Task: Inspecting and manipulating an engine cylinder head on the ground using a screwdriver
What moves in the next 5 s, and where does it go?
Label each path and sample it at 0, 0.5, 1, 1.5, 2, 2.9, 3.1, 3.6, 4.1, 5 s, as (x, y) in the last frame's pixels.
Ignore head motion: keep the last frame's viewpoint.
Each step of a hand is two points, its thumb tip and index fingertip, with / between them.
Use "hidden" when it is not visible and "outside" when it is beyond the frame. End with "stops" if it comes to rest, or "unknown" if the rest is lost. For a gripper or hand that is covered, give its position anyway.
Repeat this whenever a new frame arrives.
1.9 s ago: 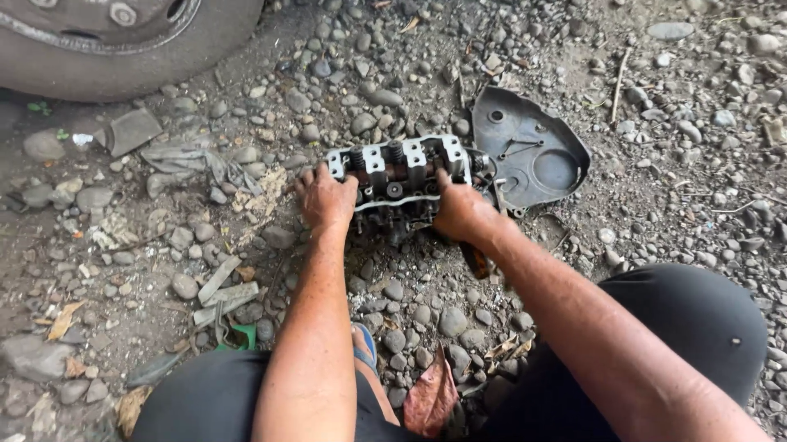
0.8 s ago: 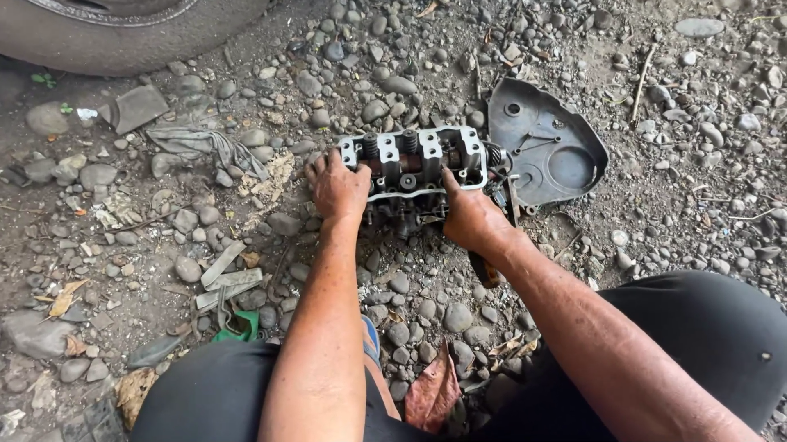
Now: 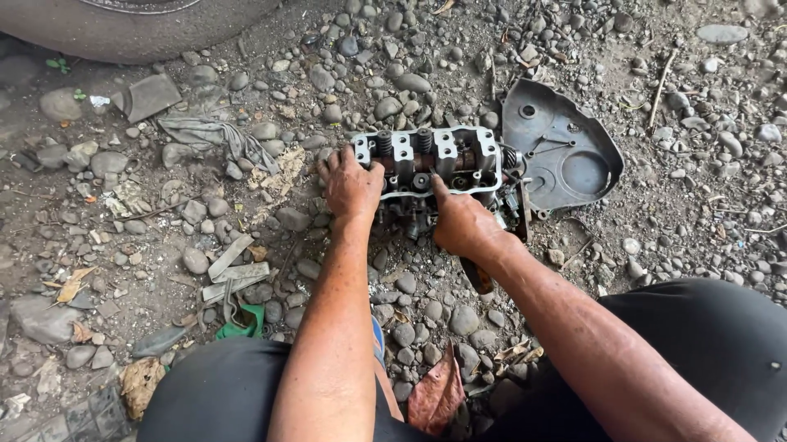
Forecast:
screwdriver with orange and black handle: (471, 255) (467, 245) (464, 247) (449, 246) (456, 248) (465, 243) (469, 242) (467, 238) (469, 237) (476, 217)
right hand: (442, 227)/(434, 181) (438, 219)/(431, 175) (430, 215)/(431, 175) (425, 212)/(434, 174) (430, 212)/(436, 178) (435, 213)/(431, 177) (434, 211)/(429, 175) (439, 214)/(429, 175) (436, 210)/(427, 175) (434, 208)/(421, 173)

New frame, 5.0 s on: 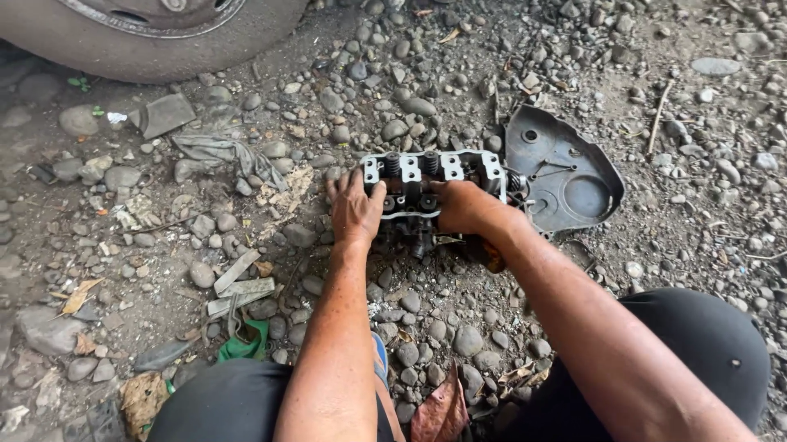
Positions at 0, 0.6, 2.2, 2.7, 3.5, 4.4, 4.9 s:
metal engine cylinder head: (433, 199) (433, 197) (420, 191) (441, 202) (432, 194) (435, 191) (453, 186)
screwdriver with orange and black handle: (480, 238) (478, 247) hidden (479, 246) (469, 226) (479, 228) (507, 230)
left hand: (381, 185)/(362, 172) (380, 184)/(363, 172) (358, 182)/(335, 170) (382, 193)/(366, 181) (387, 185)/(363, 170) (371, 195)/(363, 166) (377, 193)/(379, 182)
right hand: (439, 229)/(426, 195) (446, 231)/(427, 189) (350, 224)/(347, 166) (440, 233)/(422, 203) (433, 202)/(435, 188) (446, 221)/(430, 204) (464, 193)/(456, 189)

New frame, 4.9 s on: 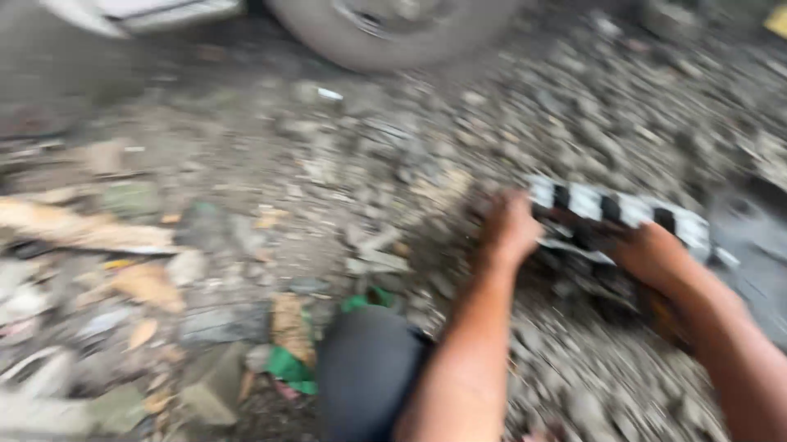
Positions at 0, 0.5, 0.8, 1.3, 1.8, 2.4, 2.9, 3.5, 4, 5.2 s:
metal engine cylinder head: (609, 239) (580, 233) (569, 234) (573, 235) (572, 242) (587, 243) (588, 241) (583, 242) (575, 244) (574, 243)
screwdriver with orange and black handle: (658, 307) hidden hidden hidden (619, 300) (623, 303) (637, 297) (747, 254) (694, 270) (698, 267)
left hand: (524, 221)/(529, 211) (446, 180)/(445, 162) (422, 185)/(418, 166) (435, 185)/(427, 165) (499, 216)/(500, 192) (515, 218)/(513, 193) (512, 218)/(508, 202) (493, 206)/(493, 204) (490, 204)/(496, 206) (477, 211)/(487, 208)
right hand: (617, 251)/(609, 244) (502, 256)/(494, 206) (520, 264)/(495, 203) (512, 262)/(497, 208) (570, 261)/(567, 246) (593, 248)/(587, 234) (592, 253)/(588, 243) (720, 238)/(719, 228) (681, 235)/(678, 251) (683, 237)/(673, 251)

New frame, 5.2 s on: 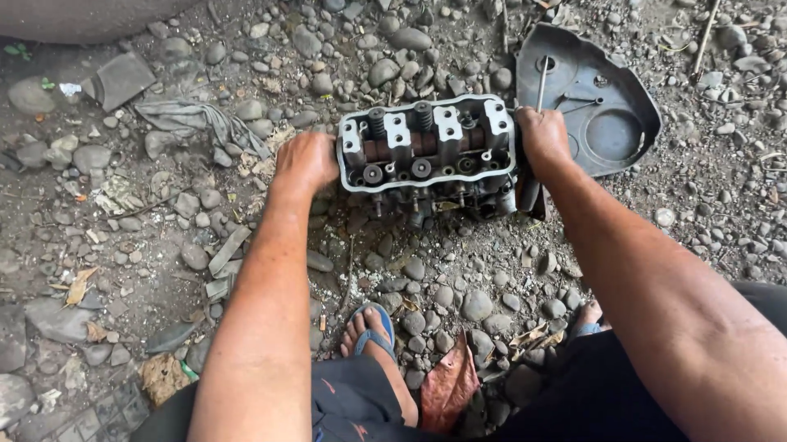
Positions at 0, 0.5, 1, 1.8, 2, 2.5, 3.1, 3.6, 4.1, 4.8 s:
metal engine cylinder head: (428, 160) (430, 154) (406, 166) (430, 167) (429, 167) (432, 166) (432, 162) (436, 162) (431, 163) (423, 175)
screwdriver with orange and black handle: (536, 138) (536, 132) (522, 142) (541, 141) (539, 143) (541, 145) (539, 141) (543, 139) (540, 141) (433, 172)
left hand: (321, 168)/(331, 158) (325, 157)/(332, 148) (316, 185)/(313, 177) (330, 174)/(335, 161) (331, 178)/(331, 169) (332, 166)/(338, 152) (328, 161)/(341, 140) (339, 172)/(338, 167) (332, 167)/(336, 168) (378, 101)/(382, 96)
right hand: (516, 114)/(514, 129) (519, 112)/(519, 131) (488, 121)/(494, 131) (505, 119)/(524, 142) (526, 129)/(525, 137) (509, 109)/(522, 137) (523, 126)/(522, 135) (533, 131)/(527, 141) (509, 101)/(523, 124) (389, 167)/(390, 163)

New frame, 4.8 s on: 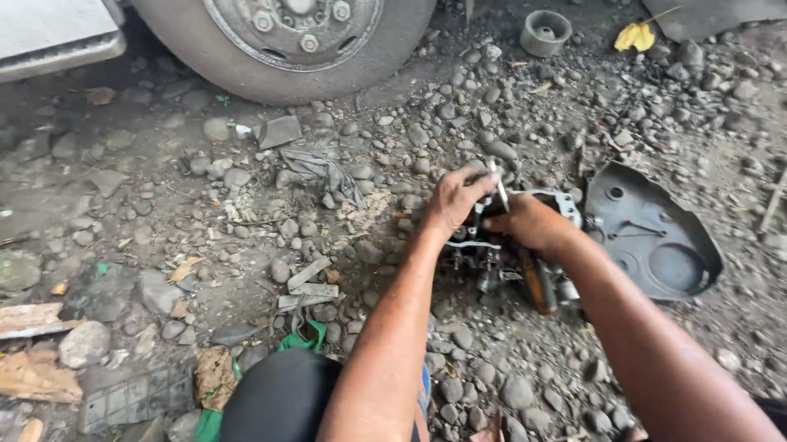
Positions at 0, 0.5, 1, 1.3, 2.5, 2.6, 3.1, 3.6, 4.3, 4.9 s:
screwdriver with orange and black handle: (520, 238) (514, 245) (500, 244) (505, 261) (486, 247) (486, 247) (487, 245) (491, 243) (486, 240) (490, 248)
left hand: (497, 175)/(495, 174) (498, 167)/(492, 164) (444, 157)/(448, 163) (447, 184)/(445, 186) (447, 190)/(442, 202) (448, 190)/(442, 201) (449, 193)/(446, 205) stops
right hand: (486, 226)/(486, 225) (480, 238)/(484, 226) (496, 281)/(501, 232) (501, 285)/(500, 265) (478, 257)/(479, 253) (478, 265)/(478, 257) (481, 263)/(480, 254) (478, 258)/(477, 258) (473, 248)/(473, 258) (484, 262)/(488, 269)

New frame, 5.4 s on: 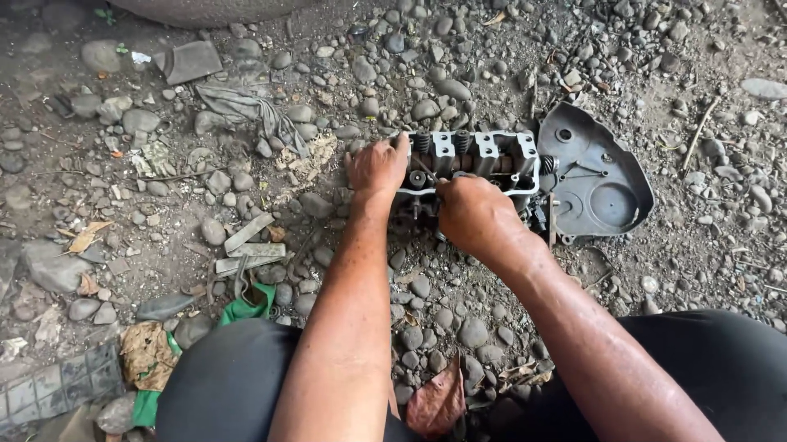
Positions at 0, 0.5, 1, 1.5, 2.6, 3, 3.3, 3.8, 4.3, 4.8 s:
screwdriver with orange and black handle: (444, 185) (445, 187) (446, 193) (450, 194) (458, 189) (456, 204) stops
left hand: (405, 135)/(398, 153) (405, 133)/(398, 153) (404, 135)/(398, 153) (404, 135)/(398, 154) (412, 135)/(398, 149) (427, 161)/(391, 148) (420, 159)/(396, 150) stops
right hand: (434, 195)/(438, 205) (434, 192)/(438, 204) (434, 212)/(436, 216) (440, 208)/(436, 223) (451, 205)/(444, 201) (461, 233)/(453, 206) (455, 240)/(450, 206) (448, 239)/(442, 206) (443, 236)/(441, 209) (449, 245)/(448, 208)

